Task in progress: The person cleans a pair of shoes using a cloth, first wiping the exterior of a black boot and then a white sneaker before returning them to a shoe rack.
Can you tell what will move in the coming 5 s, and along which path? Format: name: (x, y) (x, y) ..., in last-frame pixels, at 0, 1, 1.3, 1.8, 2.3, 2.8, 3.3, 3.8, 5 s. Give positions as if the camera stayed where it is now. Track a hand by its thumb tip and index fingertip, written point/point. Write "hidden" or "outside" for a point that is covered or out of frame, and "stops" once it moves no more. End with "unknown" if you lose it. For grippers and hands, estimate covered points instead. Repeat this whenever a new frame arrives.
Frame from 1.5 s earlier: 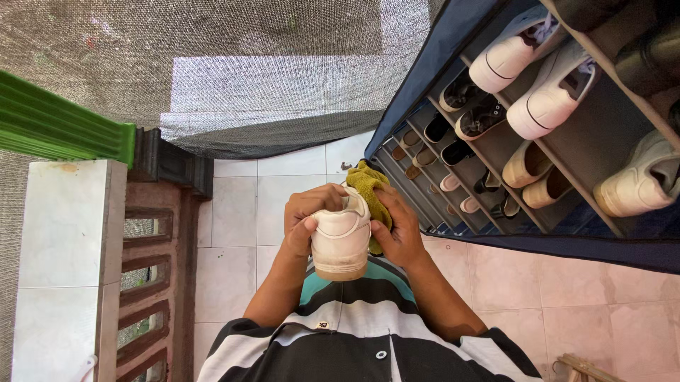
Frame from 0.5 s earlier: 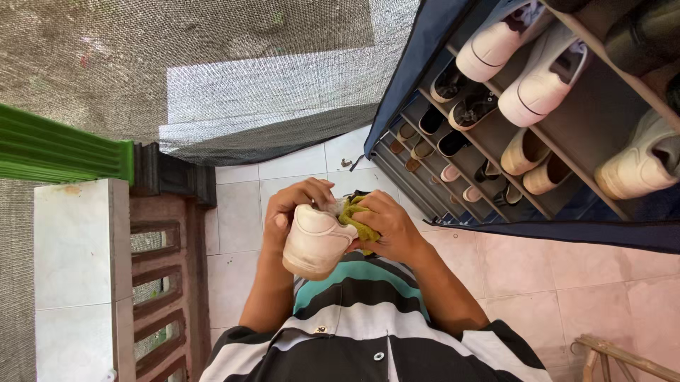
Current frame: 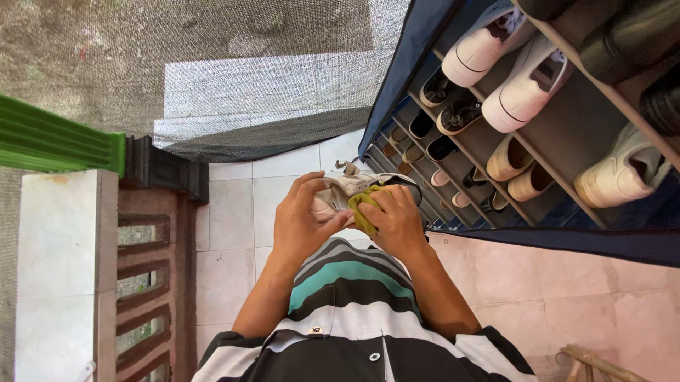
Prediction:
white sneaker: (345, 195) (322, 188) (318, 189) (307, 188) (307, 187) (310, 184) (335, 188) (359, 193) (362, 197)
yellow-green cleaning cloth: (367, 209) (381, 170) (356, 184) (341, 183) (347, 182) (355, 176) (376, 180) (405, 180) (413, 180)
left hand: (350, 214)/(324, 182) (303, 194)/(272, 181) (308, 195)/(280, 177) (299, 187)/(271, 178) (298, 189)/(271, 174) (302, 187)/(273, 176) (327, 189)/(298, 178) (344, 198)/(314, 190) (347, 198)/(318, 193)
right hand: (353, 221)/(358, 206) (377, 190)/(373, 179) (351, 211)/(346, 197) (331, 211)/(328, 199) (340, 208)/(336, 196) (349, 206)/(345, 193) (370, 208)/(366, 193) (402, 206)/(396, 191) (410, 207)/(406, 195)

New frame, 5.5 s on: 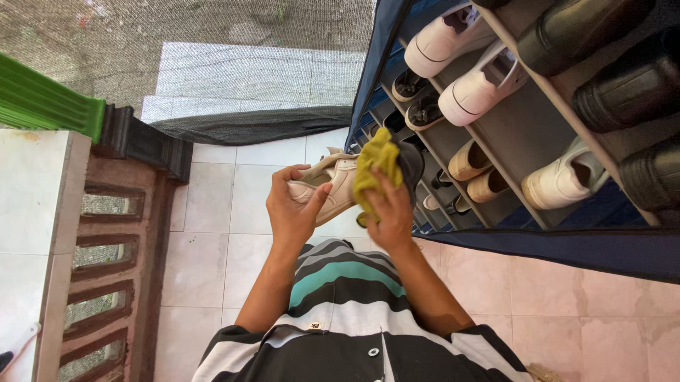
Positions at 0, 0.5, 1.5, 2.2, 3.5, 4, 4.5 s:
white sneaker: (338, 184) (350, 197) stops
left hand: (330, 185)/(301, 175) (346, 205)/(320, 190) (353, 209)/(330, 189) stops
right hand: (368, 208)/(364, 188) (380, 192)/(381, 177) (385, 186)/(387, 171) (381, 202)/(379, 182) stops

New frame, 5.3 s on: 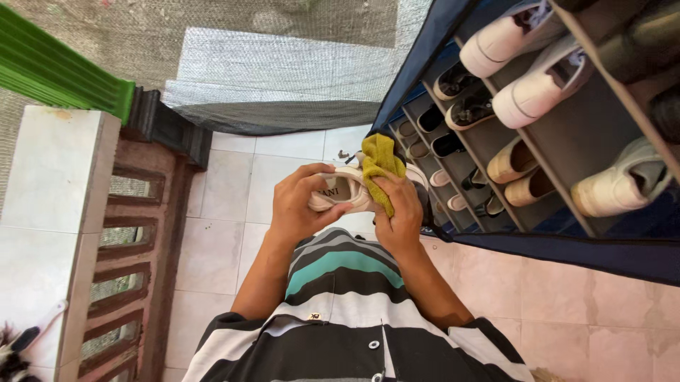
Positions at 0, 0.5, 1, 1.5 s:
white sneaker: (354, 190) (323, 187) (299, 182) (282, 170)
yellow-green cleaning cloth: (381, 167) (358, 165) (368, 167) (349, 163)
left hand: (351, 204)/(324, 184) (314, 202)/(284, 183) (282, 196)/(251, 174) (267, 186)/(234, 167)
right hand: (378, 196)/(380, 179) (352, 188)/(354, 173) (363, 182)/(367, 165) (357, 182)/(358, 167)

